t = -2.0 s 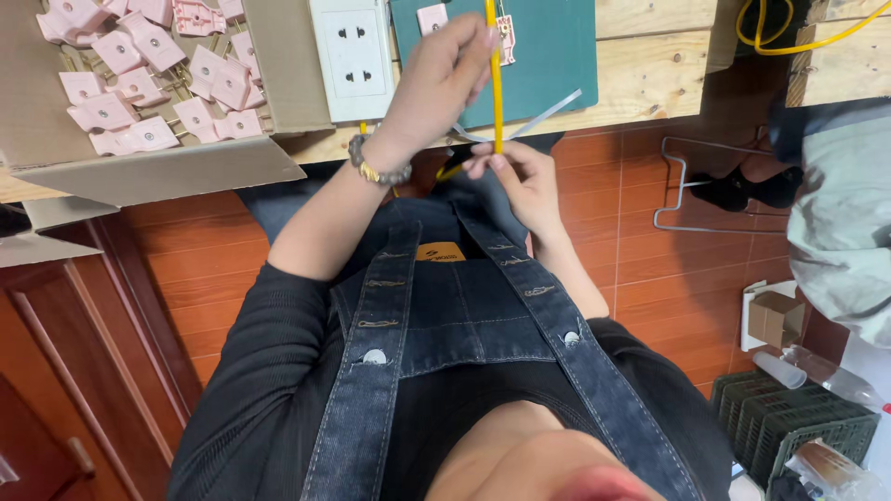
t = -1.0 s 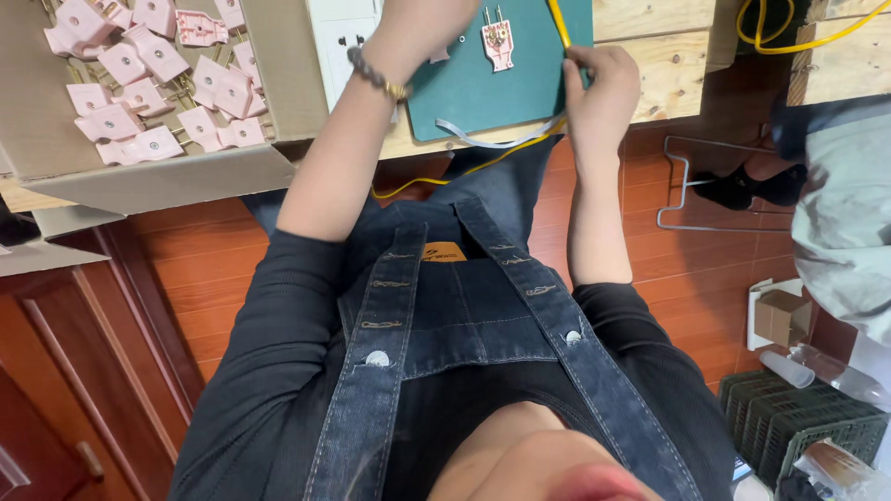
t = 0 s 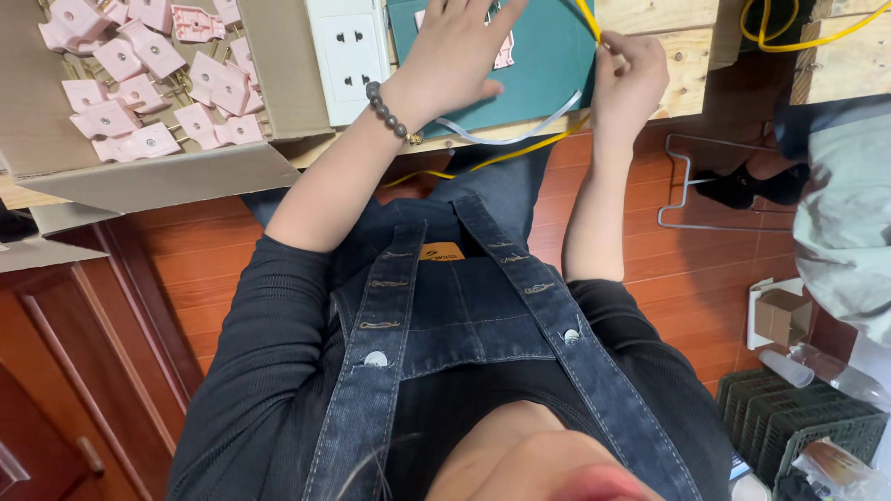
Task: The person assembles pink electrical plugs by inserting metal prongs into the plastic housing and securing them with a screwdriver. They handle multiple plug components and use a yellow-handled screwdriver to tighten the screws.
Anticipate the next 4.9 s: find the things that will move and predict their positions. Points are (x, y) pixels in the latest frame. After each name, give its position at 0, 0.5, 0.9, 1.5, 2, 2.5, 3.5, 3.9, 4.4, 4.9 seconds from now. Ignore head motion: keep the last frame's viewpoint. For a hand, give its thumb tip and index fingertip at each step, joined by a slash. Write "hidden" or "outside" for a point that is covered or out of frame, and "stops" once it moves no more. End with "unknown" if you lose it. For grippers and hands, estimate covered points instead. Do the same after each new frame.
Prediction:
pink plug base with metal prongs: (505, 50) (505, 50) (505, 50) (510, 60) (475, 20) (465, 17) (457, 15) (440, 21) (435, 12) outside
left hand: (494, 91)/outside (496, 65)/outside (495, 62)/(515, 0) (493, 71)/outside (488, 30)/outside (461, 13)/outside (454, 5)/outside outside outside/(458, 1) outside
right hand: (600, 54)/(595, 37) (561, 80)/(556, 67) (521, 71)/(524, 44) (520, 44)/(501, 15) (495, 17)/outside (443, 52)/outside (441, 34)/outside (432, 32)/outside (431, 37)/outside (446, 38)/outside

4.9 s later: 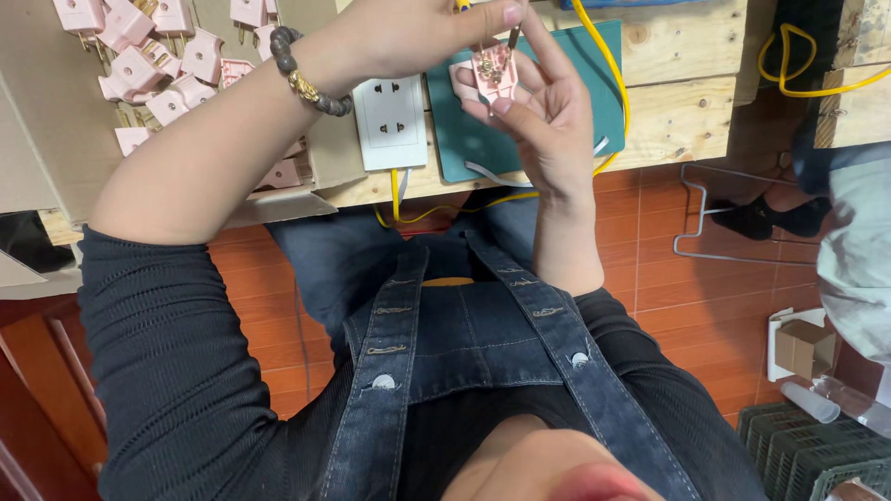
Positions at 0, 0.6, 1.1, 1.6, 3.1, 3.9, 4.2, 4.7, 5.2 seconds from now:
pink plug base with metal prongs: (494, 74) (516, 86) (521, 95) (519, 96) (529, 98) (516, 98) (510, 100) (508, 103) (506, 107)
left hand: (513, 18)/(506, 23) (521, 28)/(521, 35) (507, 37)/(509, 38) (503, 48)/(502, 47) (524, 51)/(506, 67) (523, 73)/(508, 66) (509, 65)/(497, 59) (512, 75)/(504, 75) (518, 77)/(493, 72)
right hand: (489, 106)/(519, 21) (521, 94)/(524, 41) (536, 85)/(525, 47) (532, 88)/(522, 47) (538, 74)/(534, 35) (528, 74)/(526, 39) (522, 77)/(519, 40) stops

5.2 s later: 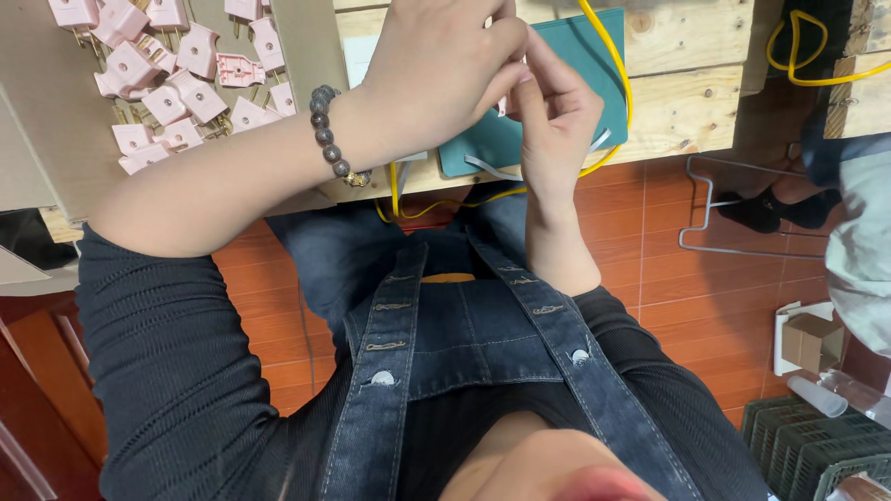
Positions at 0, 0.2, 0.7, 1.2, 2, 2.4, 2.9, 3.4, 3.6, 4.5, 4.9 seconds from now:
pink plug base with metal prongs: (504, 100) (500, 101) (511, 94) (515, 91) (522, 85) (512, 100) (510, 97) (520, 83) (525, 80) (513, 94) (525, 76)
left hand: (516, 69)/(489, 64) (508, 67)/(488, 63) (497, 53)/(491, 61) (504, 56)/(504, 68) (504, 47)/(498, 66) (506, 53)/(505, 70) (512, 67)/(503, 64) (517, 53)/(519, 49) (522, 61)/(520, 54) (521, 68)/(506, 69) (522, 61)/(510, 54)
right hand: (518, 75)/(519, 31) (514, 77)/(512, 33) (523, 74)/(532, 32) (521, 75)/(528, 31) (529, 77)/(541, 32) (526, 77)/(538, 34) (524, 79)/(533, 35) (527, 76)/(537, 31) (531, 75)/(541, 30) stops

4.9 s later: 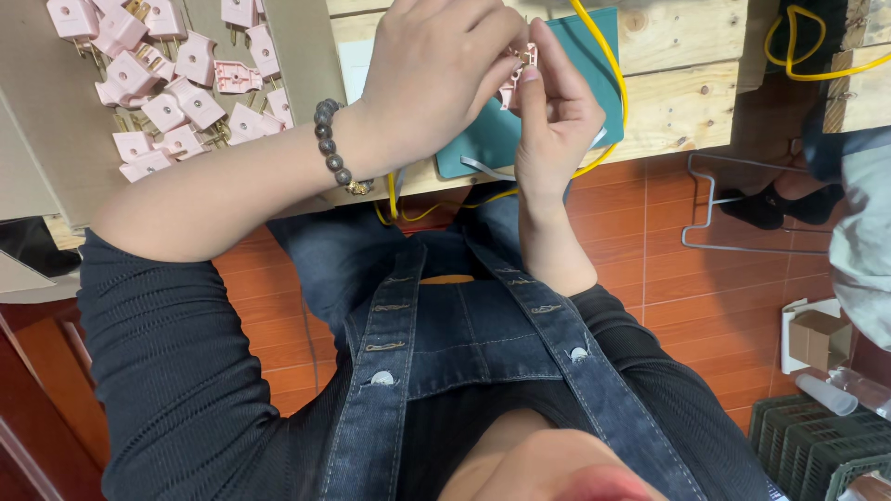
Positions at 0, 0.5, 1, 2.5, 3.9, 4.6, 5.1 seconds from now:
pink plug base with metal prongs: (518, 77) (520, 73) (514, 83) hidden (535, 68) (555, 68) (521, 113)
pink plug cover: hidden hidden hidden hidden (459, 79) (458, 82) (513, 107)
left hand: (514, 62)/(501, 56) (517, 75)/(500, 74) (517, 65)/(498, 64) (525, 54)/(558, 43) (453, 34)/(472, 23) (442, 60)/(448, 62) (500, 94)/(500, 86)
right hand: (529, 73)/(538, 35) (527, 75)/(538, 36) (523, 75)/(532, 36) (517, 82)/(526, 38) (542, 77)/(551, 32) (551, 93)/(570, 37) (524, 98)/(517, 49)

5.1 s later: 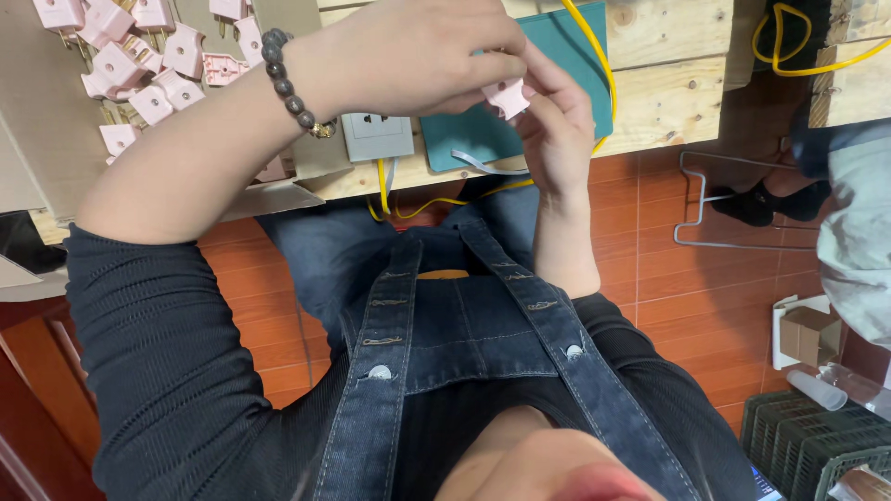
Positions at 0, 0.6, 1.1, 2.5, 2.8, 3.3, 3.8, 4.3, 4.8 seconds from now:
pink plug base with metal prongs: (515, 106) (500, 104) (510, 108) (508, 101) (508, 90) (523, 67) (529, 62) (528, 58) (533, 45)
pink plug cover: (507, 97) (499, 97) (509, 104) (515, 106) (516, 93) (530, 64) (533, 57) stops
left hand: (494, 86)/(493, 77) (490, 95)/(496, 92) (499, 105)/(512, 99) (491, 124)/(536, 82) (492, 115)/(523, 70) (504, 91)/(512, 48) (507, 90)/(519, 45) (501, 87)/(506, 51) (511, 63)/(515, 33)
right hand: (518, 91)/(511, 42) (494, 106)/(499, 50) (495, 117)/(508, 50) (529, 100)/(508, 61) (530, 93)/(516, 53) (521, 99)/(549, 49) (533, 91)/(552, 53) (534, 87)/(550, 48) (535, 77)/(556, 46)

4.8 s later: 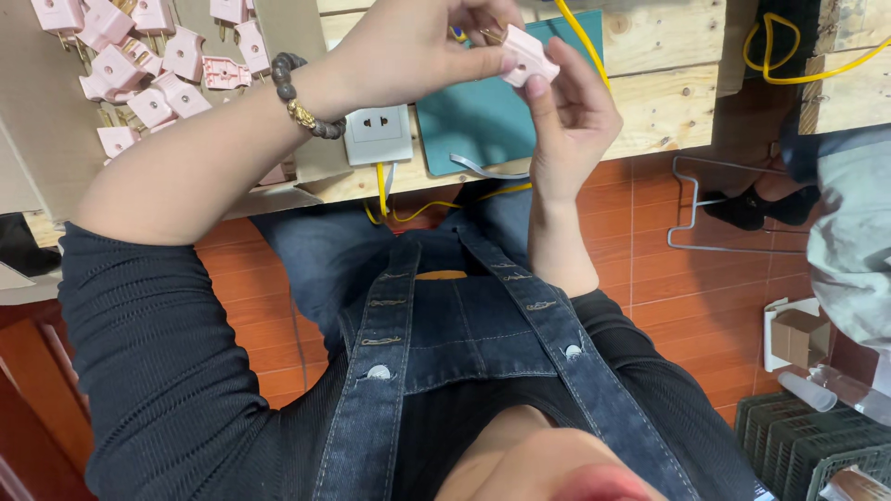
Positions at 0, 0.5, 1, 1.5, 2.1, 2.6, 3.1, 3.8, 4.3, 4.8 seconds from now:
pink plug base with metal prongs: (529, 52) (503, 71) (547, 72) (562, 77) (550, 64) (536, 65) (581, 38) (565, 40) (568, 38) (556, 55)
pink plug cover: (525, 63) (499, 77) (547, 75) (562, 81) (549, 68) (536, 69) (590, 39) (564, 37) (567, 37) (553, 57)
left hand: (507, 69)/(512, 39) (507, 57)/(502, 62) (479, 79)/(467, 88) (469, 75)/(470, 82) (536, 77)/(534, 71) (535, 54)/(537, 49) (565, 75)/(576, 50) (549, 39)/(554, 46) unknown
right hand: (531, 83)/(552, 53) (510, 83)/(514, 64) (548, 91)/(542, 83) (560, 103)/(548, 95) (541, 94)/(535, 77) (530, 90)/(526, 71) (554, 66)/(577, 44) (557, 58)/(553, 34) (558, 57)/(550, 43) (544, 82)/(541, 66)

